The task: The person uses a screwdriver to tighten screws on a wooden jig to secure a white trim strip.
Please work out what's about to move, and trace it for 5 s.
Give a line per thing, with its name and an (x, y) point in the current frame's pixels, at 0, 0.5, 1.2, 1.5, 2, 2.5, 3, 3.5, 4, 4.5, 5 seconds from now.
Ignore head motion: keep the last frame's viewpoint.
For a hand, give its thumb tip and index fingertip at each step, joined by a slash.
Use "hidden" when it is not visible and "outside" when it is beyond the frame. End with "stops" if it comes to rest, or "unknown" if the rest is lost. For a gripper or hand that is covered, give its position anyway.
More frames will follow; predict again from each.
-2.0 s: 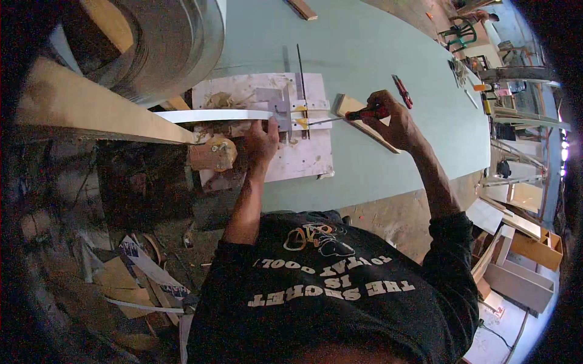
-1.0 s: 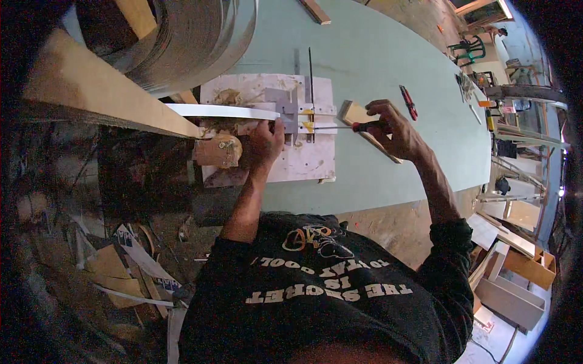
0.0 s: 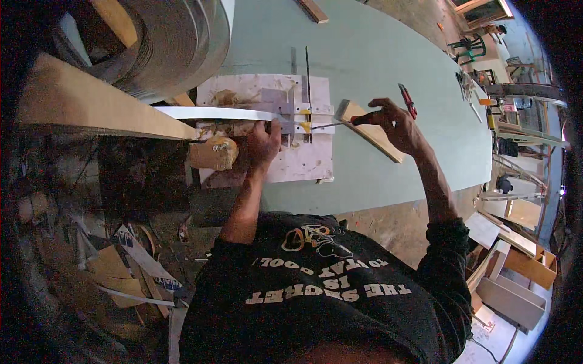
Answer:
right hand: (379, 116)/(372, 106) (377, 117)/(372, 107) (372, 129)/(375, 105) (380, 125)/(380, 108) (378, 119)/(380, 108) (380, 122)/(377, 115) (383, 120)/(375, 111) (383, 113)/(382, 102) (383, 115)/(381, 106) (386, 109)/(377, 102) (386, 115)/(382, 106)

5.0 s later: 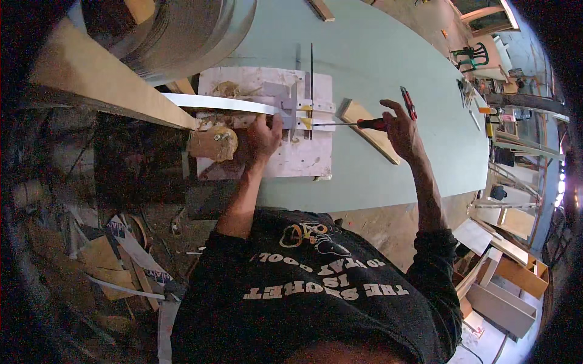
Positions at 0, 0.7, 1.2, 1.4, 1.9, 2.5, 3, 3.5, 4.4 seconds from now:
red and black screwdriver: (358, 124) (355, 121) (354, 121) (358, 120) (358, 118) (357, 119) (358, 117) (359, 120) (306, 174)
right hand: (386, 116)/(382, 107) (377, 123)/(376, 109) (377, 119)/(371, 107) (382, 118)/(369, 109) (385, 115)/(380, 101) (382, 116)/(384, 93) (382, 119)/(379, 105) (387, 114)/(384, 98) (305, 142)/(310, 142)

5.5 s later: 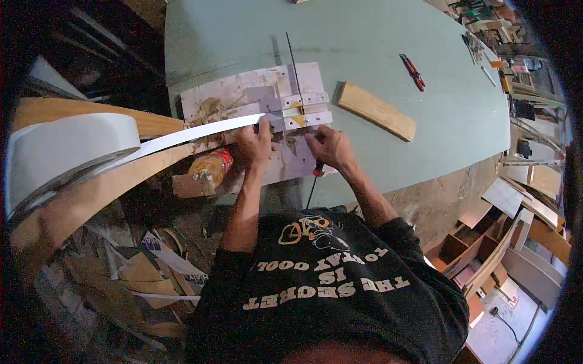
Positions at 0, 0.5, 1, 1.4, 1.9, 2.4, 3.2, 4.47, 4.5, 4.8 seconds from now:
red and black screwdriver: (317, 173) (317, 173) (296, 172) (293, 170) (319, 169) (347, 185) (320, 180) (294, 172) (296, 173) (298, 183)
thin grey rectangular plate: (281, 111) (281, 111) (276, 106) (275, 105) (323, 94) (353, 134) (297, 119) (279, 113) (281, 114) (285, 116)
left hand: (267, 119)/(264, 122) (262, 119)/(263, 128) (260, 119)/(253, 119) (261, 118)/(254, 119) (266, 116)/(264, 122) (276, 116)/(276, 119) (263, 115)/(256, 116) (269, 114)/(259, 111) (270, 115)/(259, 112) (268, 140)/(256, 130)
right hand: (308, 138)/(317, 138) (308, 139)/(317, 138) (280, 135)/(291, 140) (283, 132)/(290, 137) (322, 126)/(330, 136) (357, 151)/(359, 160) (308, 145)/(315, 151) (287, 136)/(294, 142) (287, 136)/(295, 140) (291, 146)/(298, 145)

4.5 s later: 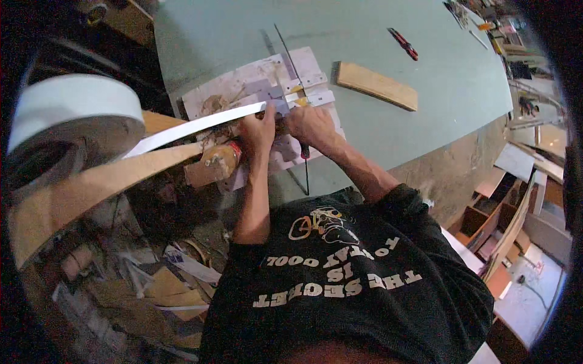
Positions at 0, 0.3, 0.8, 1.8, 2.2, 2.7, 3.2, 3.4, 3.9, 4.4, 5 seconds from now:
red and black screwdriver: (305, 157) (309, 165) (305, 161) (302, 156) (294, 157) (296, 155) (295, 152) (310, 155) (319, 167) (317, 161) (334, 175)
thin grey rectangular plate: (281, 101) (285, 102) (278, 97) (275, 88) (273, 90) (277, 90) (281, 88) (280, 97) (282, 95) (283, 101) (283, 101)
left hand: (270, 104)/(259, 103) (272, 127)/(259, 120) (269, 101)/(262, 107) (273, 100)/(264, 109) (271, 101)/(265, 111) (276, 100)/(267, 110) (276, 99)/(269, 108) (280, 107)/(273, 114) (282, 112)/(271, 116) (294, 138)/(281, 134) (332, 188)/(317, 172)
right hand: (291, 121)/(299, 124) (296, 129)/(303, 129) (293, 122)/(298, 123) (288, 121)/(292, 123) (281, 121)/(290, 124) (285, 115)/(290, 119) (286, 115)/(294, 119) (311, 126)/(317, 129) (332, 147)/(334, 147) (326, 124)/(330, 119) (308, 90)/(307, 91)

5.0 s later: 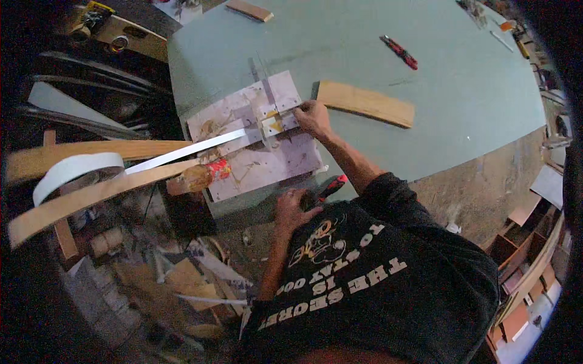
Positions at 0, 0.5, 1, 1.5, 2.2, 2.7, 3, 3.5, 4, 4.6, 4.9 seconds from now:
red and black screwdriver: (322, 194) (317, 197) (318, 169) (330, 132) (333, 122) (333, 120) (330, 119) (321, 117) (320, 111) (326, 108) (336, 111)
left hand: (318, 206)/(306, 189) (320, 203)/(314, 195) (315, 175)/(312, 162) (301, 140)/(301, 140) (299, 126)/(313, 122) (304, 122)/(314, 120) (304, 119)/(315, 119) (296, 134)/(295, 142) stops
right hand: (297, 111)/(300, 111) (297, 112)/(300, 112) (337, 168)/(333, 159) (350, 141)/(348, 129) (346, 115)/(352, 119) (355, 121)/(348, 112) (347, 119)/(344, 108) (344, 117)/(337, 109) (338, 104)/(337, 94) (345, 101)/(348, 102) (349, 97)/(353, 91)

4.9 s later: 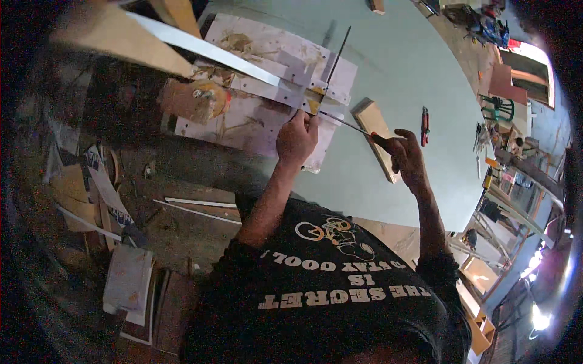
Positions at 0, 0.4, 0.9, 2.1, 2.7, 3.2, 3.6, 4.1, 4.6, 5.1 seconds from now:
red and black screwdriver: (372, 136) (376, 131) (375, 130) (368, 138) (364, 144) (368, 138) (369, 133) (363, 145) stops
left hand: (316, 118)/(307, 122) (317, 116)/(309, 119) (332, 128)/(322, 123) (339, 118)/(345, 123) (336, 118)/(342, 126) (333, 113)/(340, 122) (333, 110)/(338, 122) (329, 110)/(339, 128) stops
right hand: (396, 140)/(396, 135) (394, 136)/(395, 133) (394, 135)/(393, 136) (385, 151)/(384, 144) (385, 155)/(382, 149) (386, 151)/(387, 141) (386, 145)/(387, 138) (378, 157)/(378, 144) (378, 160)/(375, 143) (374, 168)/(369, 149)

